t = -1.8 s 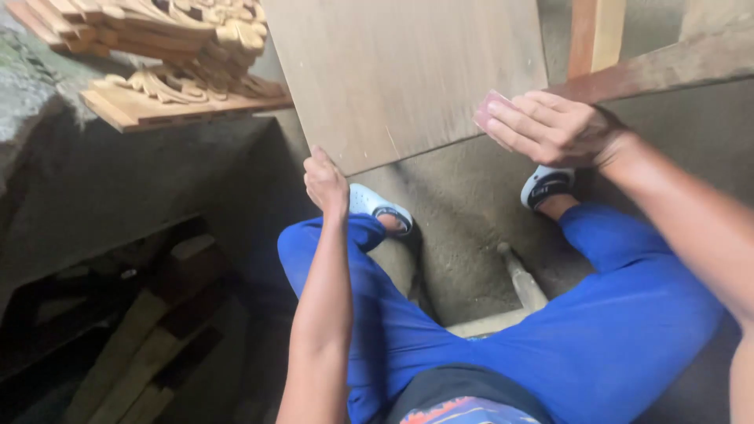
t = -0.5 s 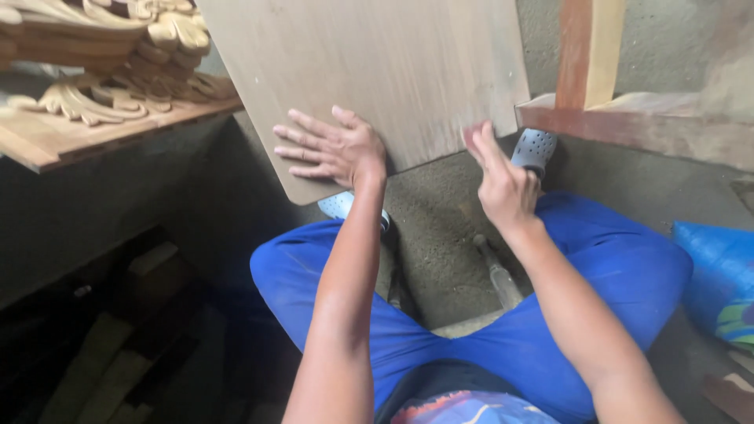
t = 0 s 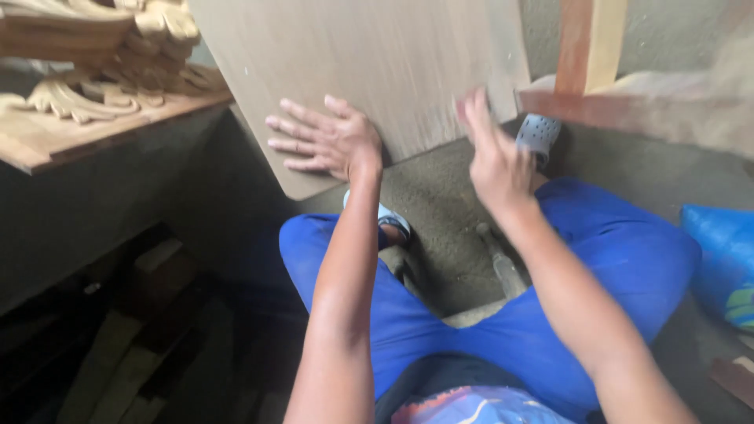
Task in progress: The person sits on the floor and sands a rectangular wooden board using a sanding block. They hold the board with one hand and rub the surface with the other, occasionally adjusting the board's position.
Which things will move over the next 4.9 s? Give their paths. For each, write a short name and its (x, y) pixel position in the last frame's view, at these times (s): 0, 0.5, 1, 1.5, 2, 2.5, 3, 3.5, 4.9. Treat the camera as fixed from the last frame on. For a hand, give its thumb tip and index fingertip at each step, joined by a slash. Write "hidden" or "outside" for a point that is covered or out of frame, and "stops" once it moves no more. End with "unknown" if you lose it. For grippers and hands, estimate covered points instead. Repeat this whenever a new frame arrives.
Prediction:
reddish folded sandpaper: (470, 107) (496, 143) (488, 118) (483, 83) (496, 124) (491, 92) (498, 114) (486, 122) (446, 137)
right hand: (474, 132)/(470, 103) (504, 157)/(498, 132) (496, 142)/(485, 110) (488, 125)/(475, 97) (497, 136)/(486, 107) (500, 131)/(491, 101) (511, 128)/(497, 100) (502, 141)/(493, 113) (452, 145)/(443, 121)

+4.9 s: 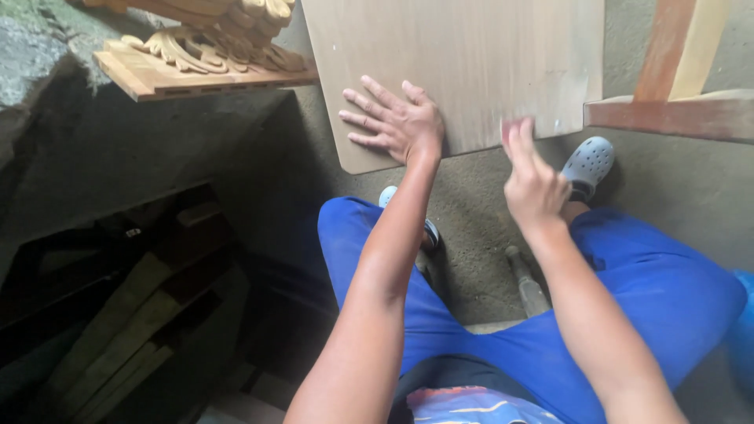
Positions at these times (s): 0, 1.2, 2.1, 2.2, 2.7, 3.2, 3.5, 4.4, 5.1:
reddish folded sandpaper: (515, 132) (511, 144) (502, 169) (516, 172) (519, 95) (523, 128) (527, 128) (508, 72) (503, 90)
right hand: (519, 140)/(516, 116) (516, 155)/(512, 126) (520, 188)/(510, 158) (522, 192)/(512, 165) (524, 135)/(516, 105) (535, 142)/(526, 113) (529, 143)/(526, 112) (485, 112)/(494, 79) (484, 125)/(489, 96)

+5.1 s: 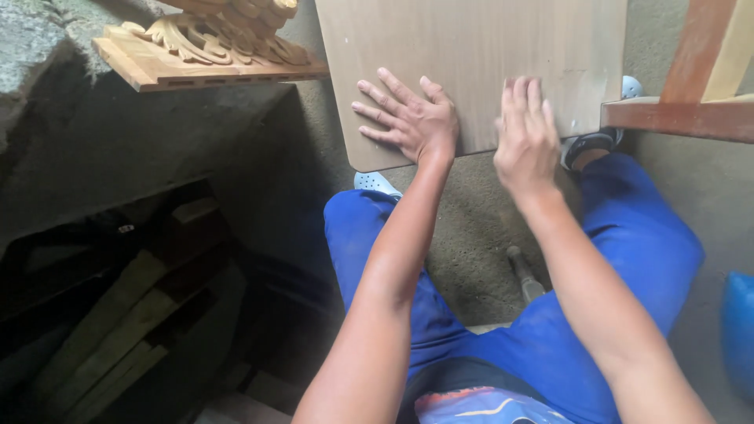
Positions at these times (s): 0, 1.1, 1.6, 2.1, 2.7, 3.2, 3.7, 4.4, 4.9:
reddish folded sandpaper: (521, 90) (508, 145) (510, 82) (508, 117) (511, 84) (510, 172) (509, 131) outside outside
left hand: (420, 84)/(376, 74) (422, 82)/(376, 72) (425, 82)/(379, 72) (426, 82)/(380, 72) (422, 83)/(378, 73) (423, 78)/(378, 68) (419, 78)/(372, 68) (430, 63)/(390, 35) outside
right hand: (500, 125)/(506, 95) (501, 157)/(499, 131) (495, 111)/(497, 87) (489, 143)/(495, 113) (494, 120)/(498, 90) (521, 180)/(514, 154) (495, 143)/(495, 116) outside outside

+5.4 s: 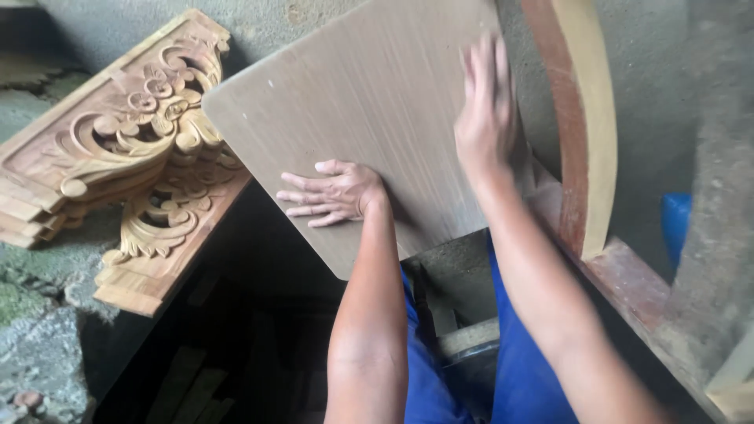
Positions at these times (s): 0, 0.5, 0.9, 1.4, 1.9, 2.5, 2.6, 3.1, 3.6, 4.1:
reddish folded sandpaper: (479, 57) (490, 88) (481, 91) (418, 80) (425, 86) (434, 94) (455, 160) (474, 178) (491, 115) (469, 63)
left hand: (317, 172)/(283, 181) (315, 169)/(283, 178) (318, 169)/(283, 179) (307, 173)/(271, 184) (305, 168)/(272, 178) (304, 170)/(269, 180) (303, 170)/(268, 180) (323, 115)/(276, 96) (325, 108)/(276, 86) (321, 109)/(269, 86)
right hand: (473, 93)/(473, 67) (498, 122)/(479, 85) (480, 107)/(463, 79) (406, 109)/(410, 73) (383, 33)/outside (410, 131)/(429, 92) (427, 174)/(444, 141) (448, 193)/(465, 164) (468, 133)/(472, 102) (440, 96)/(464, 60)

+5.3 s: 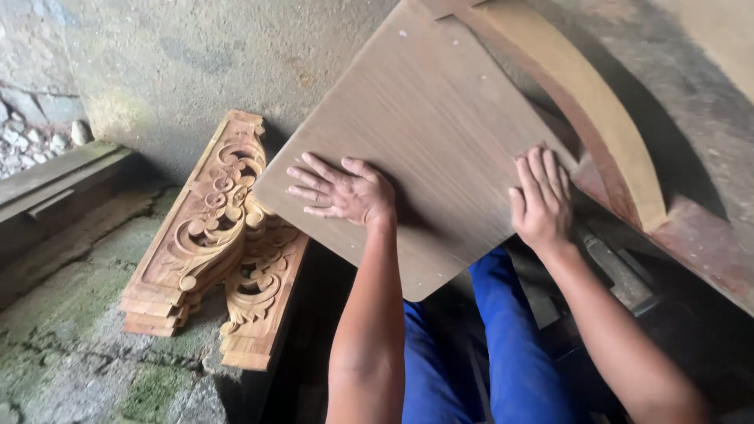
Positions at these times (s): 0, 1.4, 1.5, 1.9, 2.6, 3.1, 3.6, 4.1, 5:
reddish folded sandpaper: (534, 164) (391, 22) (399, 23) (446, 65) (513, 116) (473, 51) (481, 51) (499, 113) (480, 84)
right hand: (503, 178)/(512, 145) (407, 56)/(387, 27) (417, 61)/(392, 28) (469, 106)/(440, 75) (475, 147)/(501, 106) (449, 85)/(462, 59) (480, 56)/(473, 45) (502, 117)/(482, 102) (487, 96)/(463, 82)

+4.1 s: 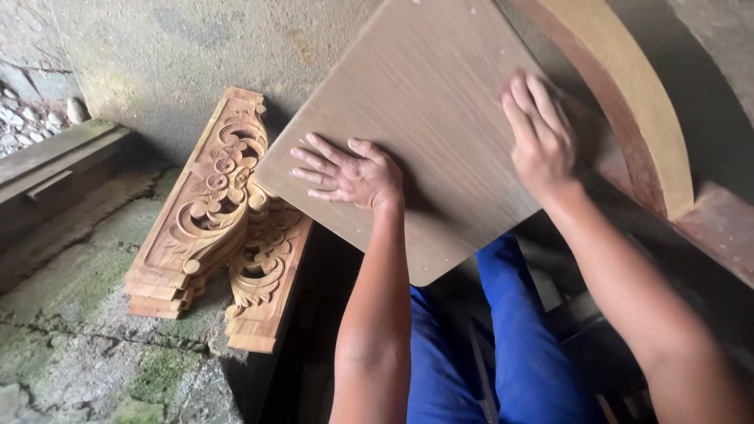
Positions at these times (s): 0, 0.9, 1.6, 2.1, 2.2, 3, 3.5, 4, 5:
reddish folded sandpaper: (520, 92) (501, 60) (515, 109) (450, 29) (450, 29) (454, 31) (457, 32) (465, 43) (532, 103)
right hand: (523, 97)/(502, 80) (507, 73)/(482, 58) (507, 108)/(489, 94) (461, 53)/(437, 36) (455, 50)/(432, 25) (450, 49)/(433, 33) (484, 57)/(461, 30) (472, 53)/(470, 19) (500, 128)/(515, 93)

